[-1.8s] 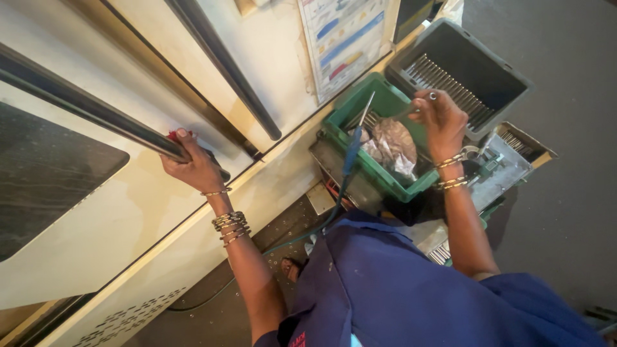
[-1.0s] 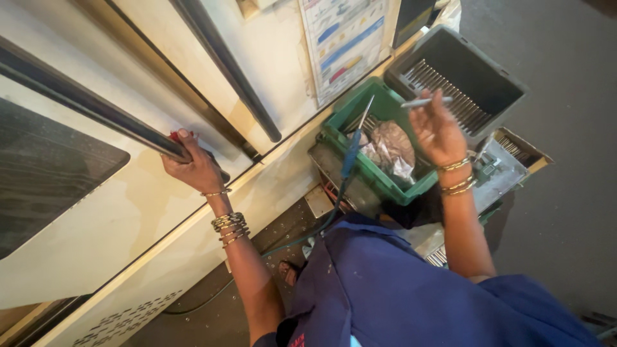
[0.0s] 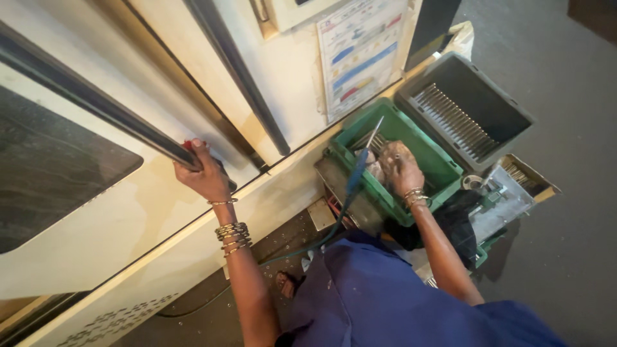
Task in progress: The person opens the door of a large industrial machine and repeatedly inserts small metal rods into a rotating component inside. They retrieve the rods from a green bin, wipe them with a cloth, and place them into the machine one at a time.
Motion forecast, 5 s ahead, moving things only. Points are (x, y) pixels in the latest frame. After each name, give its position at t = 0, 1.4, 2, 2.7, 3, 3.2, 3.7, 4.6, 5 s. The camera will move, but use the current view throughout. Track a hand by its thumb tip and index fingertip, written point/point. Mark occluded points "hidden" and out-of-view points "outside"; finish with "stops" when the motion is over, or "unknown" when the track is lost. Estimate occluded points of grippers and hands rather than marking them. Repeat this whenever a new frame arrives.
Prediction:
cream sliding machine door with window: (108, 164) (108, 164) (108, 164) (108, 164) (108, 164) (108, 164) (103, 165) (106, 168) (96, 172)
left hand: (196, 139)/(194, 144) (195, 141)/(195, 144) (196, 142)/(195, 144) (196, 142)/(195, 145) (195, 141)/(195, 145) (196, 141)/(194, 145) (196, 141)/(194, 144) (190, 142)/(192, 148) (176, 148)/(169, 155)

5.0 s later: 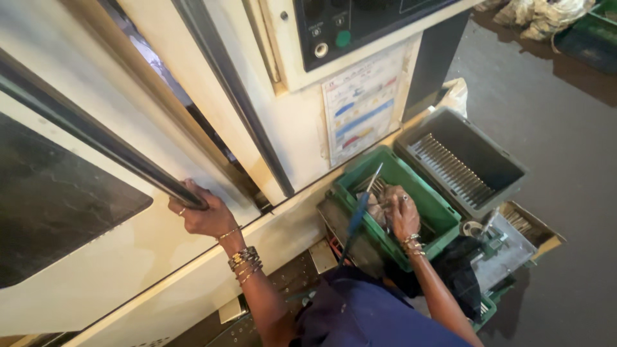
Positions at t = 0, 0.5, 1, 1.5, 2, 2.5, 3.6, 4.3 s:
cream sliding machine door with window: (114, 200) (82, 220) (39, 248) (20, 258) outside outside outside outside
small metal rod: (403, 200) (401, 200) (397, 202) (397, 204) (397, 203) (400, 204) (415, 215) (250, 207)
left hand: (189, 181)/(182, 187) (157, 202)/(157, 212) (126, 222)/(124, 231) (90, 238)/(90, 244) (66, 250)/(69, 258) (55, 258)/(62, 266) (74, 248)/(81, 249) (36, 246)/(39, 246)
right hand: (394, 197)/(400, 193) (392, 198)/(395, 199) (386, 199)/(389, 201) (387, 202)/(390, 203) (388, 201)/(389, 201) (391, 202)/(389, 203) (443, 218)/(428, 209) (246, 210)/(242, 208)

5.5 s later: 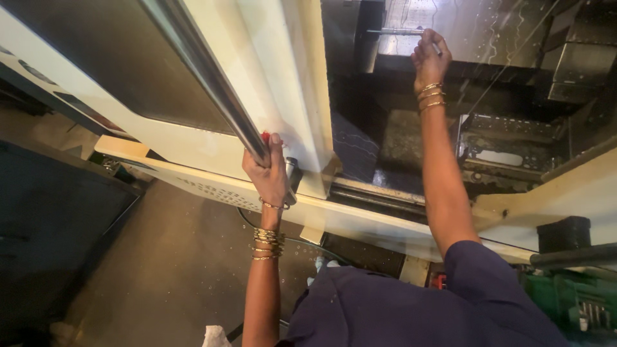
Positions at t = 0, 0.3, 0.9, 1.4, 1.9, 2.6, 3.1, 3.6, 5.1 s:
cream sliding machine door with window: (198, 96) (199, 96) (204, 99) (209, 102) (204, 101) (233, 109) (271, 80) (250, 84) (312, 88)
small metal rod: (436, 47) (428, 47) (427, 48) (392, 29) (392, 26) (397, 27) (397, 27) (397, 27) hidden
small metal rod: (397, 32) (395, 34) (438, 30) (420, 30) (418, 44) hidden hidden hidden hidden
left hand: (275, 136)/(274, 138) (276, 136)/(273, 138) (278, 136)/(274, 137) (282, 137)/(276, 139) (284, 135)/(278, 138) (290, 132)/(285, 125) (313, 133)/(300, 123) (326, 144)/(326, 144) (402, 138)/(399, 141)
right hand: (426, 33)/(426, 33) (434, 38)/(426, 40) (450, 35)/(438, 27) (441, 5)/(406, 21) (412, 23)/(418, 20) (400, 42)/(415, 18) unknown

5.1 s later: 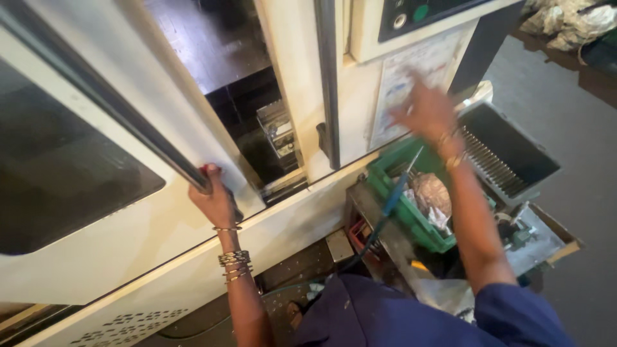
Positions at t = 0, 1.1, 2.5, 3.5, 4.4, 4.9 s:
cream sliding machine door with window: (121, 173) (202, 145) (218, 146) stops
small metal rod: hidden (352, 218) (362, 211) (377, 231) (409, 217) (408, 212)
left hand: (212, 164)/(216, 168) (296, 150)/(276, 142) (364, 218)/(351, 200) (374, 225)/(353, 192) (408, 206)/(392, 176) (411, 214)/(391, 176)
right hand: (388, 116)/(403, 74) (356, 225)/(355, 223) (382, 211)/(378, 198) (383, 244)/(388, 231) (407, 231)/(420, 222) (407, 219)/(424, 214)

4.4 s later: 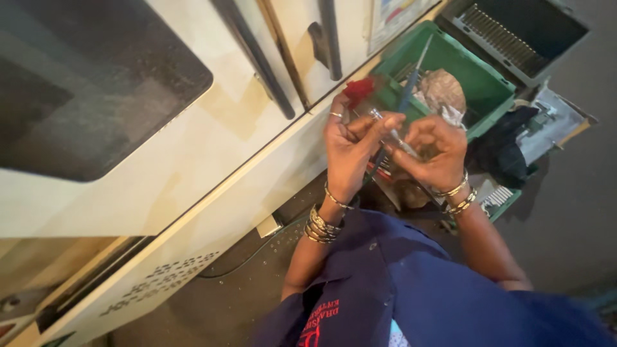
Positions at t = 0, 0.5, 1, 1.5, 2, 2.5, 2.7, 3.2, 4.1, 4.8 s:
small metal rod: (393, 133) (391, 128) (398, 131) (398, 140) (367, 128) (298, 158) (266, 173) (222, 210) (212, 236) (184, 278)
blue air gun with hose: (409, 91) (409, 91) (409, 91) (409, 91) (409, 91) (407, 82) (422, 75) (275, 219) (241, 241) (286, 192)
left hand: (388, 121)/(368, 88) (391, 130)/(363, 89) (397, 135)/(391, 108) (389, 139)/(384, 125) (372, 130)/(357, 112) (272, 137)/(283, 141) (239, 161)/(244, 150) (192, 213)/(191, 199) (184, 241)/(181, 225) (140, 294)/(119, 280)
right hand: (395, 148)/(408, 136) (394, 135)/(412, 126) (396, 132)/(391, 121) (406, 129)/(394, 112) (376, 144)/(371, 135) (384, 95)/(414, 73) (392, 87)/(407, 79) (291, 224)/(279, 212) (254, 243)/(262, 226) (291, 189)/(287, 185)

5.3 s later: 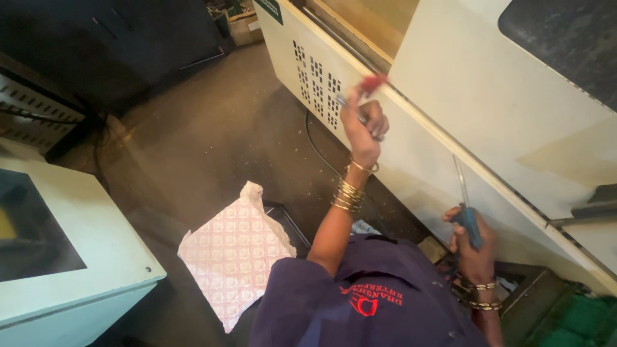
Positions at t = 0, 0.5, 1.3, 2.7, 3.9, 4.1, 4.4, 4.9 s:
small metal rod: (357, 113) (382, 137) (373, 131) (421, 140) outside outside outside outside
blue air gun with hose: (469, 225) (461, 222) (435, 208) (595, 322) outside stops
left hand: (355, 94)/(381, 84) (388, 109)/(402, 113) (359, 100)/(368, 113) (433, 118)/(449, 126) outside outside outside outside
right hand: (457, 221)/(452, 215) (444, 224)/(439, 213) (409, 213)/(413, 205) (547, 296)/(554, 295) outside outside (575, 346)/(595, 342) outside

